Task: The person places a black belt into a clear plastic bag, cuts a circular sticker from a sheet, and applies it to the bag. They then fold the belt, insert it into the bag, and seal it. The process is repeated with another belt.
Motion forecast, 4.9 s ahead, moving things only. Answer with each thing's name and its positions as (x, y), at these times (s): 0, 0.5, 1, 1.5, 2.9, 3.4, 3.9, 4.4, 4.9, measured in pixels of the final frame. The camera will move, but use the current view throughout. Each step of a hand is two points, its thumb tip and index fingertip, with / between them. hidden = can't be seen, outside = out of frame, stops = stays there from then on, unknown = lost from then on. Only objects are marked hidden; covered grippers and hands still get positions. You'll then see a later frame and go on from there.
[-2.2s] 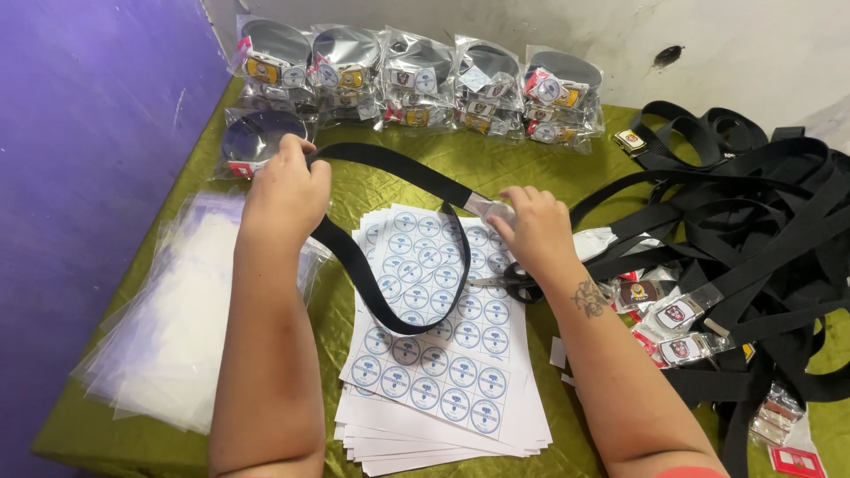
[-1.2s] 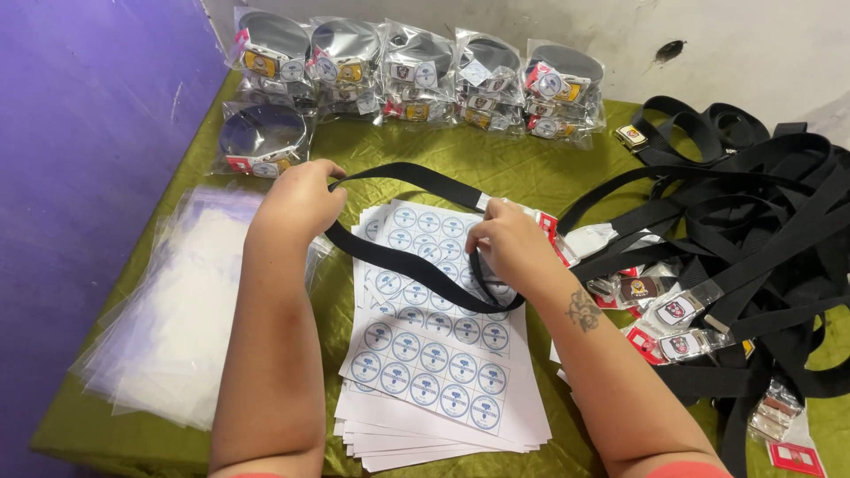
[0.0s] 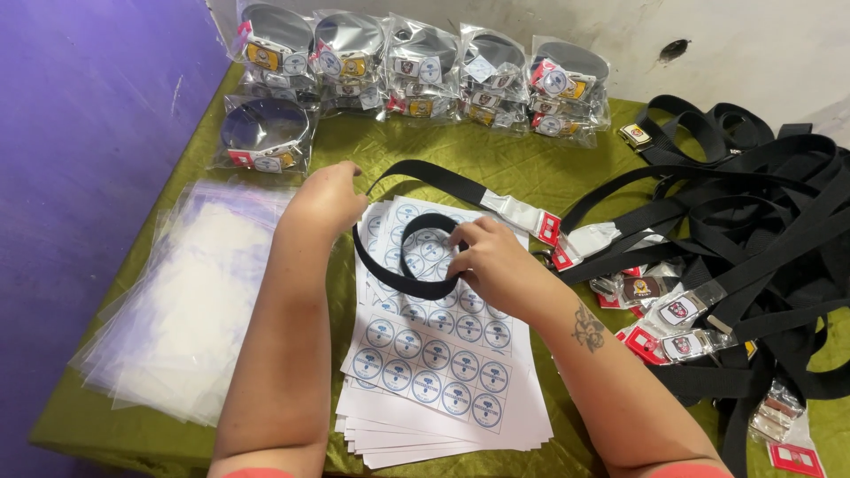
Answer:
black belt with red-tagged buckle: (422, 250) (427, 267) (436, 245) (447, 266) (435, 257) (506, 193) (509, 189) (510, 192) (513, 196)
left hand: (363, 198)/(354, 176) (400, 226)/(388, 206) (407, 229)/(401, 209) (453, 236)/(441, 199) (429, 218)/(423, 212) (406, 212)/(399, 205) (412, 221)/(400, 207) (413, 217)/(400, 204) (418, 195)/(405, 173)
right hand: (462, 275)/(455, 279) (454, 256)/(453, 244) (464, 237)/(456, 249) (509, 216)/(502, 188) (473, 277)/(465, 266) (494, 224)/(503, 217) (506, 219)/(504, 210) (533, 199)/(543, 183) (540, 204)/(556, 182)

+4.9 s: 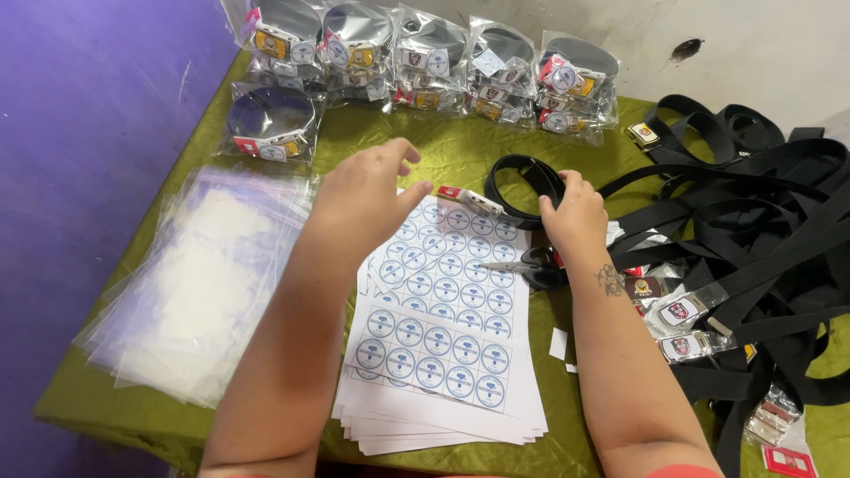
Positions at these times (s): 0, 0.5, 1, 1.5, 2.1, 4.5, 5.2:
black belt with red-tagged buckle: (518, 191) (514, 192) (512, 191) (513, 189) (515, 176) (477, 300) (487, 301)
clear plastic bag: hidden (230, 262) (232, 266) (384, 199) (361, 252) stops
left hand: (422, 187)/(411, 164) (282, 252)/(243, 230) (264, 248)/(255, 227) (407, 240)/(413, 206) (448, 265)/(446, 230) (553, 356)/(563, 353) (390, 352)/(400, 348)
right hand: (546, 200)/(562, 179) (543, 196)/(554, 177) (536, 194)/(548, 176) (493, 225)/(504, 200) (518, 212)/(519, 200) (539, 213)/(529, 199) (535, 296)/(519, 266)

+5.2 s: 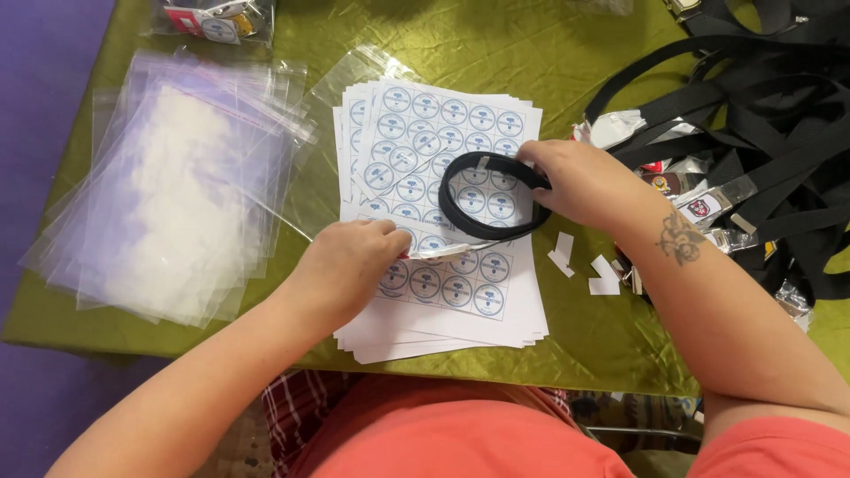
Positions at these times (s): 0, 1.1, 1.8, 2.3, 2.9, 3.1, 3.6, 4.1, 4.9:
black belt with red-tagged buckle: (489, 199) (467, 230) (473, 194) (474, 209) (458, 210) (460, 205) (462, 201) (476, 188) (521, 148)
clear plastic bag: (343, 149) (343, 149) (343, 149) (343, 149) (343, 149) (343, 149) (343, 149) (345, 140) (382, 122)
left hand: (383, 259)/(394, 253) (417, 214)/(421, 208) (426, 201)/(433, 183) (432, 210)/(442, 201) (430, 205)/(438, 169) (430, 206)/(442, 183) (430, 202)/(442, 184) (395, 175)/(381, 141) (447, 217)/(450, 181)
right hand: (542, 193)/(525, 160) (460, 205)/(464, 191) (467, 210)/(461, 186) (457, 209)/(471, 182) (467, 225)/(458, 212) (468, 220)/(461, 210) (460, 258)/(481, 147) (485, 224)/(483, 156) (517, 178)/(537, 126)

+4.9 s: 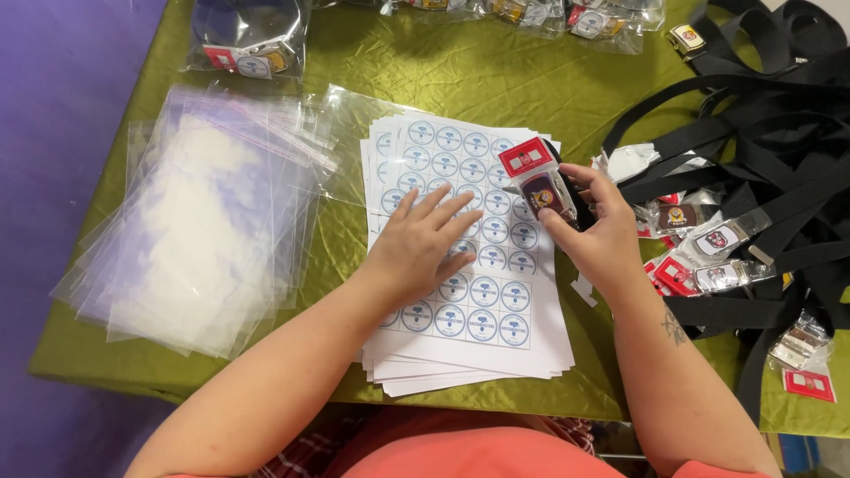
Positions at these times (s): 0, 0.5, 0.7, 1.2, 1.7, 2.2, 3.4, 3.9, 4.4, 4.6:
black belt with red-tagged buckle: (547, 190) (550, 188) (547, 191) (541, 190) (540, 192) (519, 206) (546, 196) (504, 218) (509, 211) (517, 200)
clear plastic bag: (405, 159) (403, 154) (408, 153) (406, 150) (405, 150) (425, 140) (427, 143) (437, 136) (444, 129) (437, 113)
left hand: (471, 253)/(474, 217) (462, 210)/(464, 206) (428, 194)/(438, 168) (420, 181)/(430, 166) (425, 193)/(435, 183) (438, 201)/(454, 177) (447, 206)/(454, 189) (449, 203)/(464, 163) (450, 198)/(478, 153) (451, 191)/(484, 152)
right hand: (541, 216)/(559, 167) (542, 216)/(563, 170) (542, 216)/(563, 169) (536, 217)/(557, 172) (534, 221)/(554, 174) (517, 236)/(533, 185) (535, 223)/(566, 176) (500, 246)/(513, 201) (507, 234)/(518, 194) (514, 227)/(533, 183)

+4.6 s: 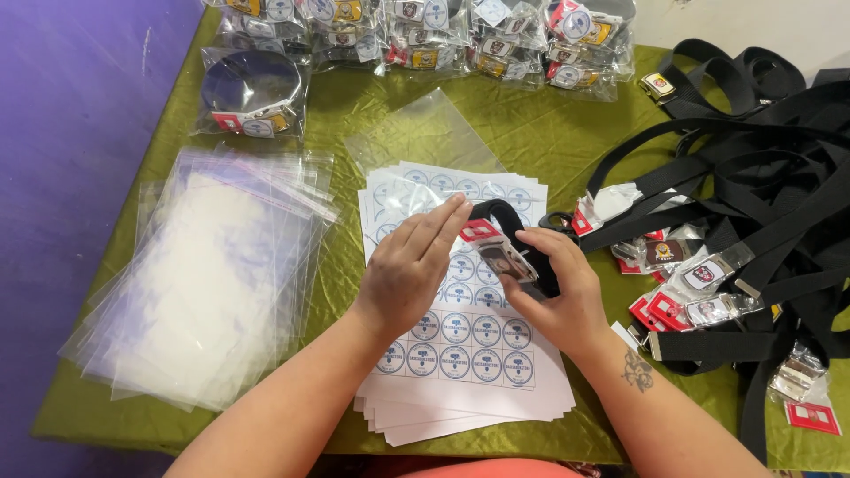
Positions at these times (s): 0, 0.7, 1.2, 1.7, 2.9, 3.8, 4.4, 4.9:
black belt with red-tagged buckle: (507, 247) (504, 245) (520, 237) (522, 235) (525, 234) (496, 253) stops
clear plastic bag: (428, 170) (373, 176) (378, 178) (377, 176) (408, 189) (448, 185) (436, 177) (439, 161)
left hand: (444, 241)/(472, 206) (455, 248)/(444, 211) (438, 241)/(445, 234) (431, 246)/(440, 235) (415, 221)/(429, 214) (446, 242)/(457, 211) (449, 248)/(484, 214) (488, 272)/(521, 252)
right hand: (506, 273)/(521, 232) (506, 271)/(528, 219) (521, 262)/(547, 216) (522, 261)/(548, 214) (524, 261)/(551, 218) (496, 281)/(512, 244) (501, 275)/(524, 226) (503, 272)/(519, 227)

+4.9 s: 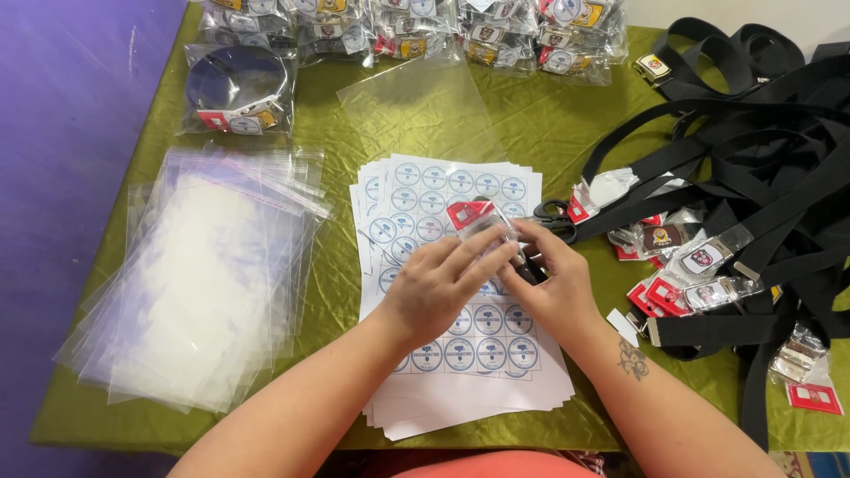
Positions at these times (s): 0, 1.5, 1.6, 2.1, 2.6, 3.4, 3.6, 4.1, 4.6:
black belt with red-tagged buckle: (494, 239) (488, 271) (489, 271) (484, 259) (479, 253) (475, 258) (478, 250) (497, 246) (477, 250)
clear plastic bag: (428, 153) (434, 167) (439, 167) (460, 180) (430, 163) (432, 203) (418, 174) (414, 168) (416, 182)
left hand: (482, 263)/(514, 243) (465, 229)/(455, 194) (465, 231)/(461, 201) (474, 236)/(474, 221) (488, 244)/(487, 242) (388, 187)/(412, 202) (426, 210)/(442, 193) (431, 219)/(414, 179) (463, 234)/(459, 212)
right hand: (498, 263)/(512, 217) (507, 266)/(502, 244) (508, 264)/(503, 241) (496, 267)/(502, 234) (482, 281)/(493, 252) (477, 287)/(489, 261) (488, 280)/(497, 248) (497, 269)/(517, 233) (479, 271)/(481, 246)

